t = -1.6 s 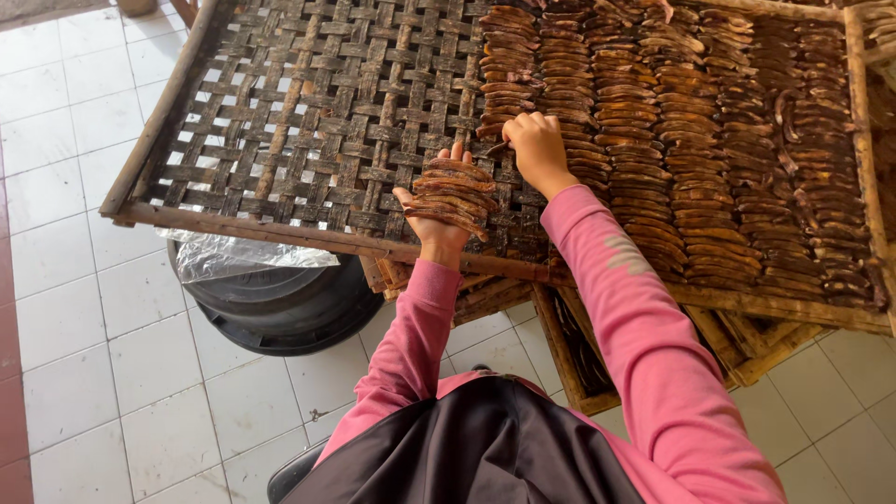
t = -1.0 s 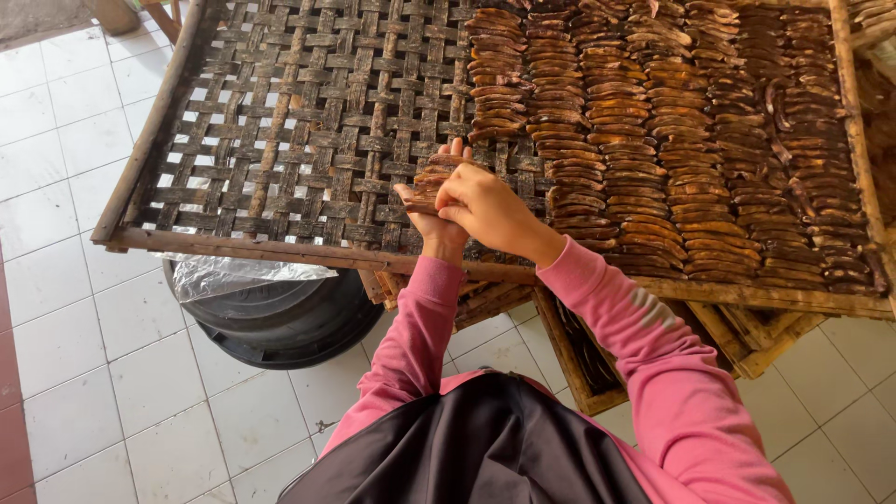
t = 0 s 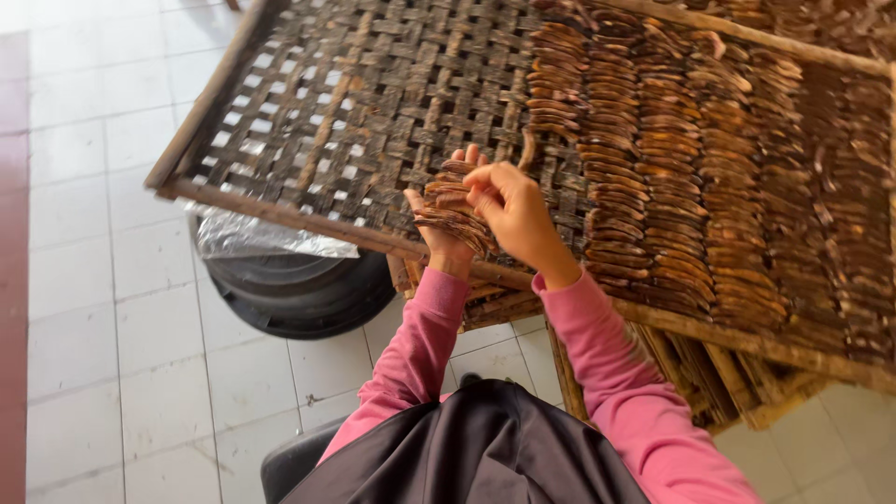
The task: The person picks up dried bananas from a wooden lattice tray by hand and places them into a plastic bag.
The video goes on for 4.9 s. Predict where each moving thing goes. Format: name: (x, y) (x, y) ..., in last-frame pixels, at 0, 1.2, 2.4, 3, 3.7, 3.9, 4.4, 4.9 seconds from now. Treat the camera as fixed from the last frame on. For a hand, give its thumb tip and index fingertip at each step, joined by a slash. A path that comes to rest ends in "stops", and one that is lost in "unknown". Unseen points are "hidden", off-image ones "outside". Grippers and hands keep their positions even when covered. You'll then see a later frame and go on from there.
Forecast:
stack of dried bananas: (454, 207) outside outside outside outside outside outside outside
left hand: (404, 188)/(457, 150) outside outside outside outside outside outside outside
right hand: (473, 195)/(472, 186) outside outside outside outside outside outside outside

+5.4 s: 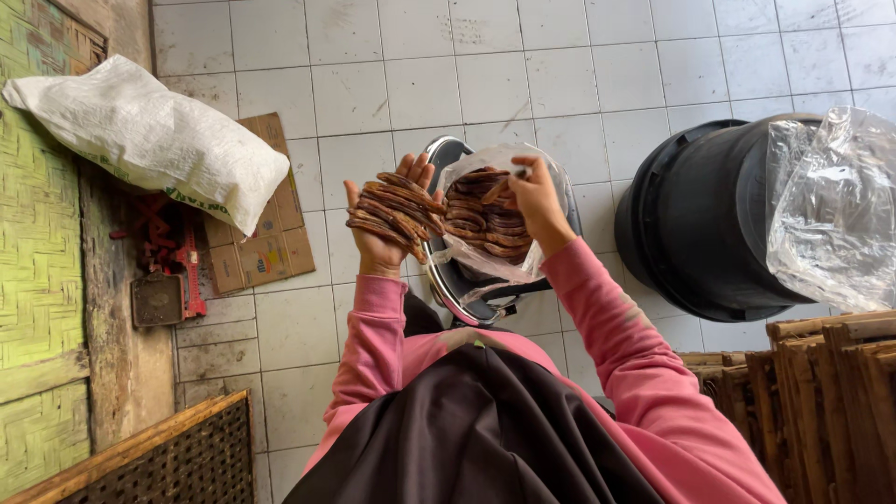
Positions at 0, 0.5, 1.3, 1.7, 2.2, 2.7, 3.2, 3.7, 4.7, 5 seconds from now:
stack of dried bananas: (398, 213) (395, 188) (430, 178) (451, 184) (415, 153) (421, 163) (448, 189) (411, 160) (451, 189) (409, 162)
left hand: (345, 181)/(410, 159) (351, 148)/(415, 138) (397, 125)/(465, 134) (432, 126)/(492, 150) (377, 96)/(448, 102) (392, 107)/(459, 119) (431, 126)/(496, 155) (372, 105)/(448, 102) (442, 126)/(502, 156) (382, 104)/(456, 110)
right hand: (513, 179)/(515, 165) (485, 182)/(497, 178) (489, 167)/(485, 163) (500, 158)/(504, 149) (483, 181)/(485, 176) (479, 175)/(488, 175) (477, 155)/(476, 146) (480, 186)/(479, 183) (461, 166)/(464, 148) (503, 175)/(510, 164)

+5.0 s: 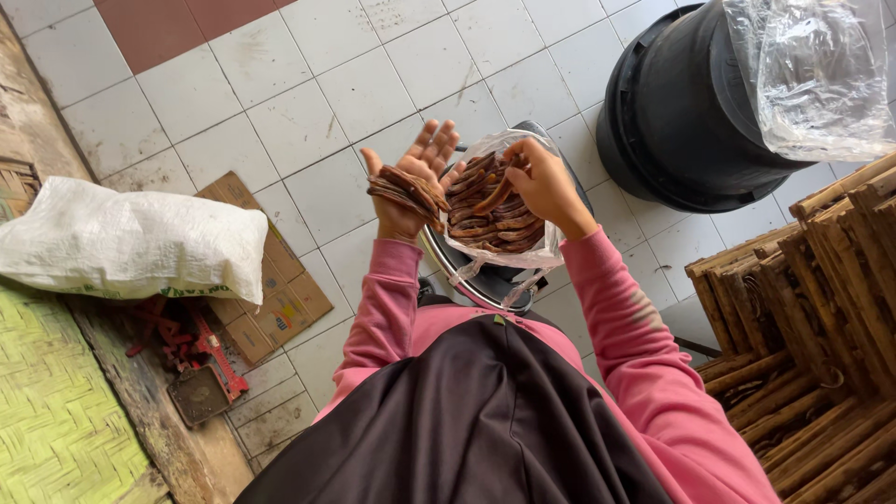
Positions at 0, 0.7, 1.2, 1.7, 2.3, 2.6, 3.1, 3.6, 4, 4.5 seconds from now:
stack of dried bananas: (409, 193) (420, 201) (455, 198) (441, 199) (400, 194) (412, 205) (435, 205) (446, 210) (394, 189) (408, 199)
left hand: (360, 146)/(436, 123) (376, 150)/(449, 131) (420, 148)/(492, 144) (407, 146)/(482, 134) (346, 148)/(413, 114) (365, 154)/(433, 127) (398, 151)/(467, 134) (417, 150)/(493, 147) (337, 141)/(408, 104) (363, 143)/(430, 119)
right hand: (507, 170)/(510, 156) (486, 188)/(499, 181) (496, 169)/(490, 156) (480, 169)/(485, 157) (482, 191)/(478, 189) (478, 202)/(486, 194) (498, 147)/(498, 142) (472, 179)/(473, 166) (477, 194)/(478, 191) (479, 213)/(485, 205)

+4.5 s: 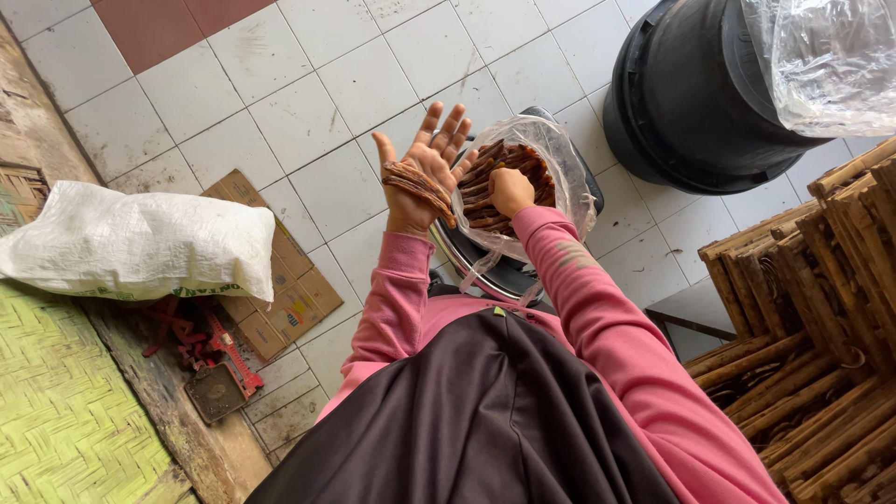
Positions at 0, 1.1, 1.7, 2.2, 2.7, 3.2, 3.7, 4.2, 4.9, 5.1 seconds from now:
left hand: (371, 133)/(439, 105) (396, 120)/(421, 104) (411, 134)/(424, 125) (425, 135)/(439, 127) (428, 135)/(443, 129) (424, 138)/(438, 132) (430, 134)/(444, 125) (505, 152)/(510, 143) (499, 185)/(486, 154) (494, 209)/(484, 180)
right hand: (489, 201)/(494, 192) (509, 171)/(517, 159) (495, 205)/(506, 196) (504, 195)/(505, 188) (493, 201)/(487, 199) (504, 194)/(508, 189) (492, 198)/(495, 194) (498, 186)/(508, 179) (480, 182)/(481, 160) (481, 186)/(479, 173)

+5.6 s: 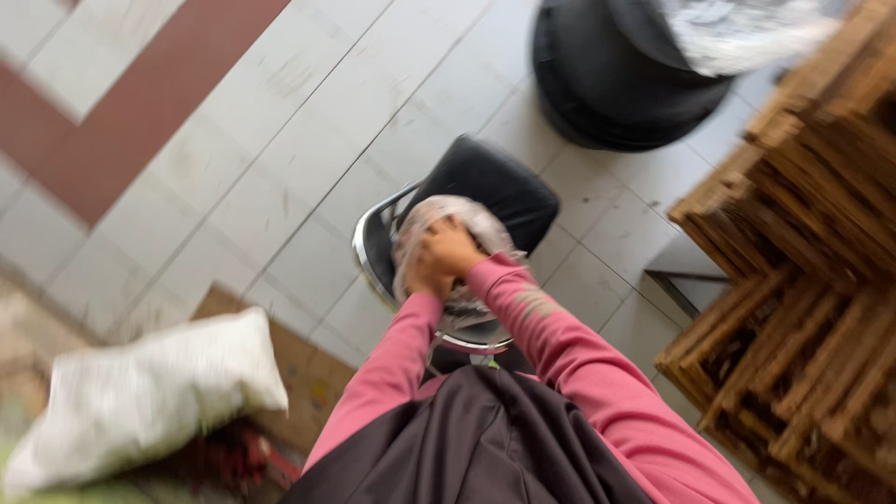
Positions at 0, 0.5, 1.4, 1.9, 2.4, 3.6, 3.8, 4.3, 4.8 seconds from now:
left hand: (456, 263)/(433, 237) (447, 297)/(425, 279) outside outside outside outside outside outside outside
right hand: (418, 255)/(419, 242) (698, 288)/(687, 261) outside outside outside outside outside outside outside

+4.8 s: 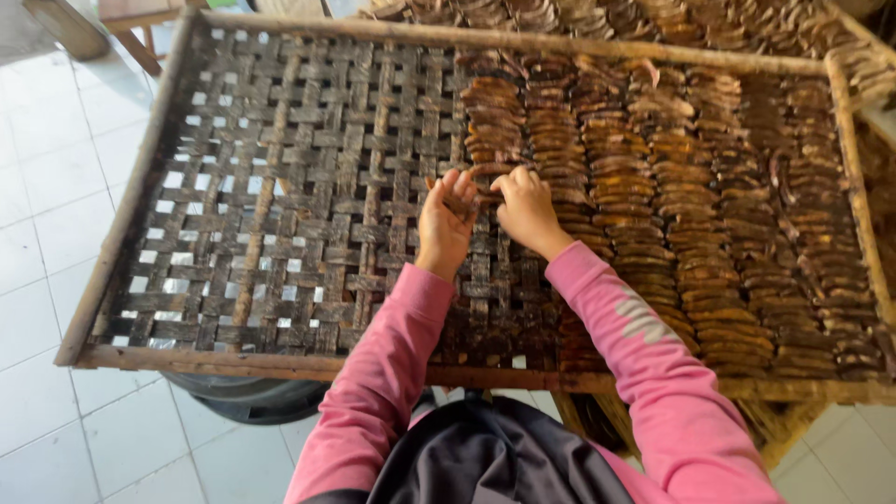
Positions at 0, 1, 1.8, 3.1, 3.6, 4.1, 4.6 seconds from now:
small bunch of dried bananas: (451, 193) (465, 191) (459, 194) (454, 194) (455, 197) (412, 195) (325, 455)
left hand: (440, 184)/(454, 172) (462, 193)/(467, 182) (463, 192)/(461, 182) (459, 191)/(455, 180) (454, 188)/(460, 183) (414, 187)/(420, 176) (316, 454)/(309, 432)
right hand: (508, 205)/(498, 191) (481, 185)/(480, 171) (495, 180)/(489, 163) (496, 166)/(492, 149) (483, 162)/(484, 144) (429, 215)/(421, 192) (338, 456)/(324, 458)

